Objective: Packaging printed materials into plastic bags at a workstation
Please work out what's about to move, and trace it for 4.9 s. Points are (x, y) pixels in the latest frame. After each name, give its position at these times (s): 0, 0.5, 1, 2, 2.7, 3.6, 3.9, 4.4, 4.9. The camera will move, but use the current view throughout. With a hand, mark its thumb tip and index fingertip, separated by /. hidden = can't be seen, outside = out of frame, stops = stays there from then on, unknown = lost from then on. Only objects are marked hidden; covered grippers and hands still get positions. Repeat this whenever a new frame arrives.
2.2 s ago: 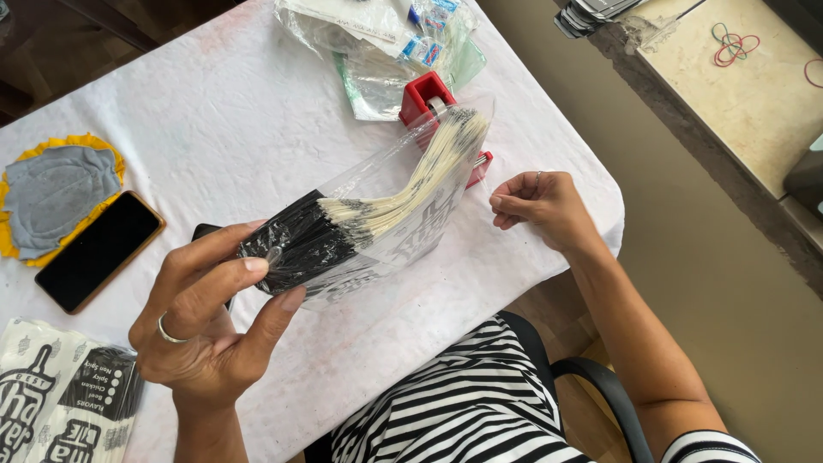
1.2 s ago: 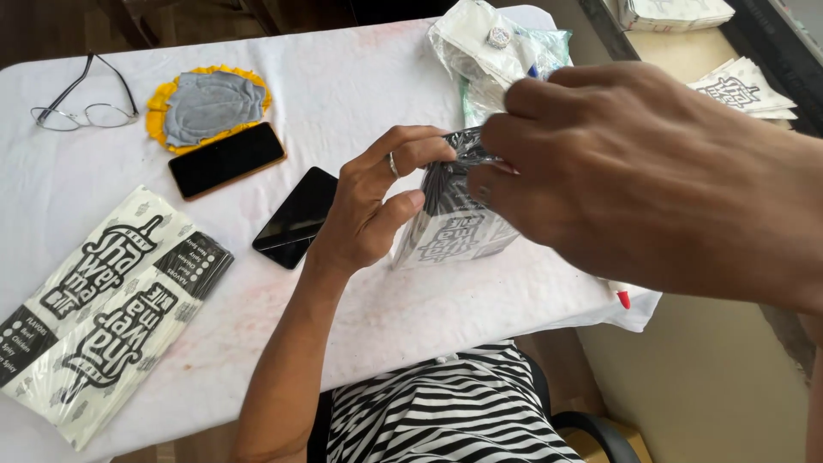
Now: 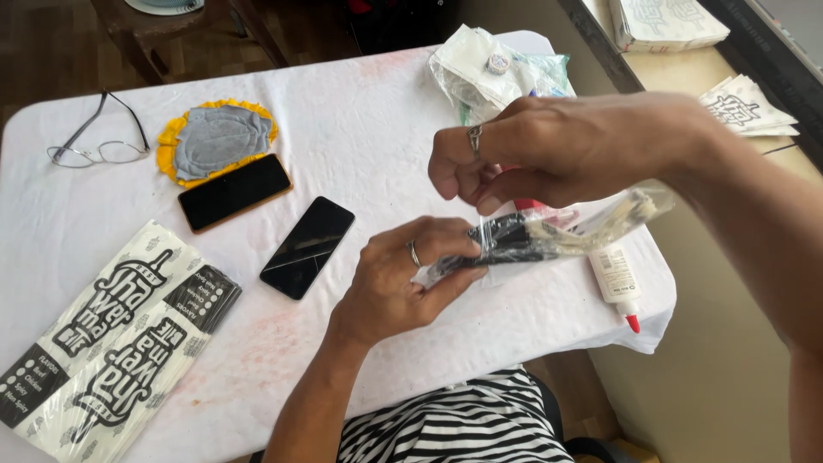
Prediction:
plastic-wrapped pack of printed shawarma wrappers: (540, 238) (544, 234) (546, 227) (510, 226) (525, 220) (516, 220) (520, 220) (509, 227) (504, 227)
left hand: (484, 271)/(473, 247) (482, 274)/(450, 262) (476, 243)/(478, 197) (495, 219)/(486, 174) (487, 196)/(487, 168) (492, 231)/(469, 172) (475, 216)/(471, 173) (480, 214)/(467, 169) (461, 241)/(473, 166)
right hand: (476, 206)/(458, 200) (463, 235)/(444, 220) (520, 194)/(487, 176) (554, 212)/(554, 178) (568, 212)/(572, 214) (577, 250)/(578, 254) (566, 256)/(566, 259) (603, 227)/(598, 229) (610, 154)/(606, 179)

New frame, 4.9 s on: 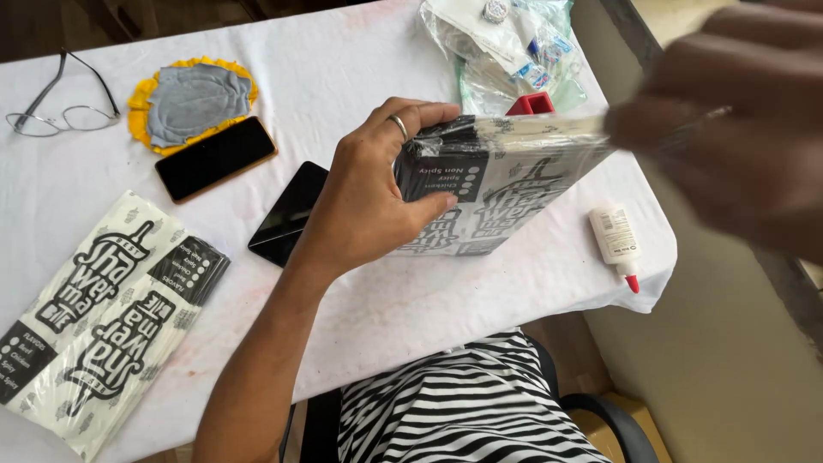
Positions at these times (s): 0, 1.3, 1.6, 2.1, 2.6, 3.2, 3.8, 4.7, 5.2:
plastic-wrapped pack of printed shawarma wrappers: (495, 180) (529, 205) (533, 196) (531, 182) (524, 165) (531, 157) (528, 159) (522, 162) (497, 200)
left hand: (449, 198)/(460, 112) (475, 228)/(466, 182) (472, 215)/(469, 151) (503, 184)/(501, 123) (512, 143)/(516, 103) (506, 165)/(504, 102) (500, 121)/(500, 118) (497, 151)/(505, 108) (496, 169)/(505, 118)
right hand: (612, 88)/(607, 118) (470, 159)/(459, 139) (461, 184)/(445, 171) (571, 196)/(559, 146) (598, 136)/(622, 136) (574, 173)/(561, 169) (575, 191)/(574, 198) (659, 87)/(681, 91) (546, 119)/(566, 148)

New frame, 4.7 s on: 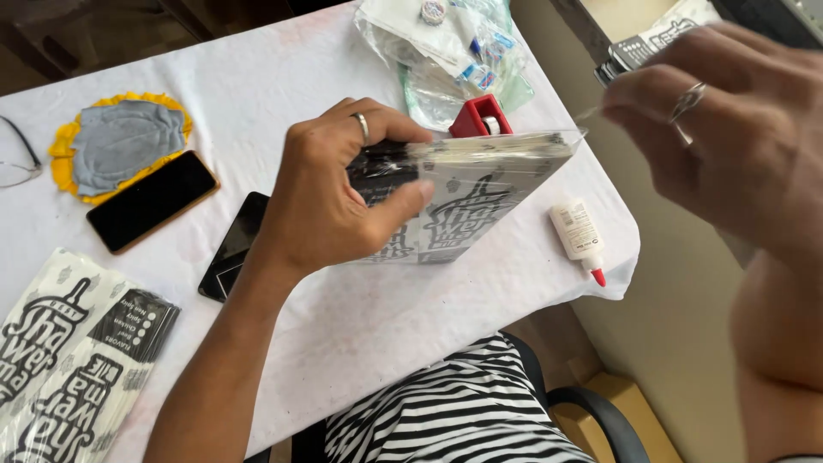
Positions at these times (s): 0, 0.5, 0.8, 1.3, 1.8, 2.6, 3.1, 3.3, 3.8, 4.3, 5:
plastic-wrapped pack of printed shawarma wrappers: (453, 195) (434, 235) (449, 216) (478, 220) (480, 196) (472, 194) (471, 194) (472, 196) (468, 199) (467, 201) (490, 213)
left hand: (426, 186)/(427, 141) (429, 204)/(429, 152) (436, 180)/(427, 170) (447, 213)/(436, 202) (426, 178)/(433, 156) (476, 159)/(477, 146) (480, 153)/(474, 140) (480, 153)/(476, 141) (478, 164)/(470, 131) (430, 163)/(472, 141) (491, 191)/(476, 169)
right hand: (586, 101)/(608, 103) (474, 146)/(497, 176) (485, 159)/(424, 159) (459, 207)/(449, 189) (578, 222)/(535, 151) (541, 174)/(530, 173) (535, 192)/(538, 196) (535, 194)/(539, 197) (582, 177)/(570, 174) (507, 135)/(542, 138) (515, 158)/(547, 137)

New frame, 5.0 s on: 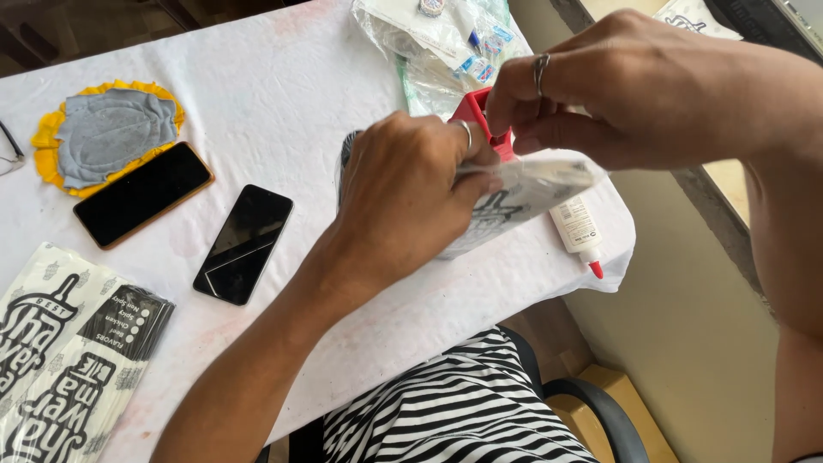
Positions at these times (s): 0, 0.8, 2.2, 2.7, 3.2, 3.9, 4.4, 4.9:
plastic-wrapped pack of printed shawarma wrappers: (495, 206) (518, 189) (437, 413) (488, 184) (486, 246) (487, 243) (461, 253) (428, 251)
left hand: (496, 184)/(481, 162) (499, 169)/(509, 152) (180, 187)/(110, 145) (500, 276)/(418, 126) (418, 230)/(388, 188) (388, 236)/(369, 214) (356, 278)/(337, 268) (332, 294)/(301, 294)
right hand: (523, 150)/(554, 129) (583, 215)/(585, 155) (554, 311)/(551, 269) (485, 79)/(501, 96) (364, 170)/(379, 163) (414, 181)/(414, 179) (524, 146)/(521, 157) (514, 167)/(529, 166)

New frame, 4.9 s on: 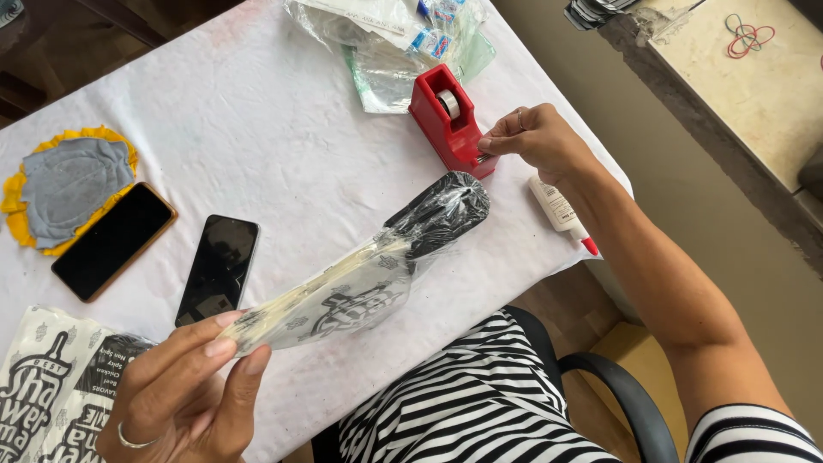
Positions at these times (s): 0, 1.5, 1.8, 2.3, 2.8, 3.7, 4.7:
plastic-wrapped pack of printed shawarma wrappers: (366, 277) (402, 253) (369, 300) (402, 277) (457, 251) (426, 249) (381, 279)
left hand: (266, 341)/(220, 355) (224, 365)/(234, 349) (211, 404)/(228, 359) (268, 363)/(236, 364) (312, 398)/(276, 409) (271, 385)/(271, 340) (365, 294)/(335, 242)
right hand: (481, 148)/(497, 145) (291, 343)/(312, 328) (254, 344)/(327, 343) (280, 337)/(310, 352) (262, 368)/(237, 379) (406, 377)/(308, 269) (387, 282)/(364, 228)

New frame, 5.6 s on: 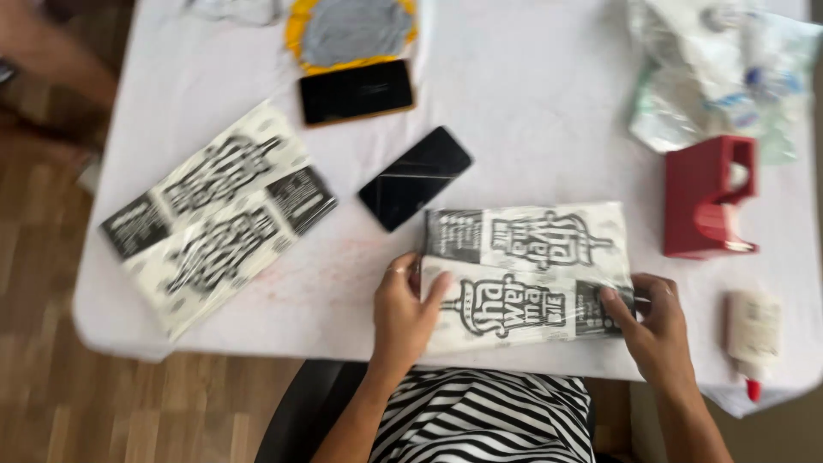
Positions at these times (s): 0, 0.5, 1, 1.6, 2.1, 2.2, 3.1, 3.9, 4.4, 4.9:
plastic-wrapped pack of printed shawarma wrappers: (527, 277) (523, 215) (517, 219) stops
clear plastic bag of white paper sheets: (707, 49) (707, 49) (707, 49) (724, 27) (688, 54) (694, 51) (600, 62) (608, 46) (597, 35) (594, 38)
left hand: (447, 276)/(423, 257) (472, 238)/(446, 202) (609, 147)/(613, 125) (664, 55)/outside (618, 26)/(603, 32) (634, 22)/(613, 30) (593, 135)/(616, 136) (595, 71)/(606, 72) (585, 103)/(622, 90) (562, 76)/(593, 19)
right hand: (609, 292)/(622, 284) (666, 205)/(684, 184) (784, 137)/(790, 137) (785, 104)/(782, 111) (767, 106)/(785, 101) (765, 104)/(783, 100) (751, 87)/(750, 78) (651, 128)/(632, 102) (638, 77)/(644, 70) (620, 87)/(619, 59)

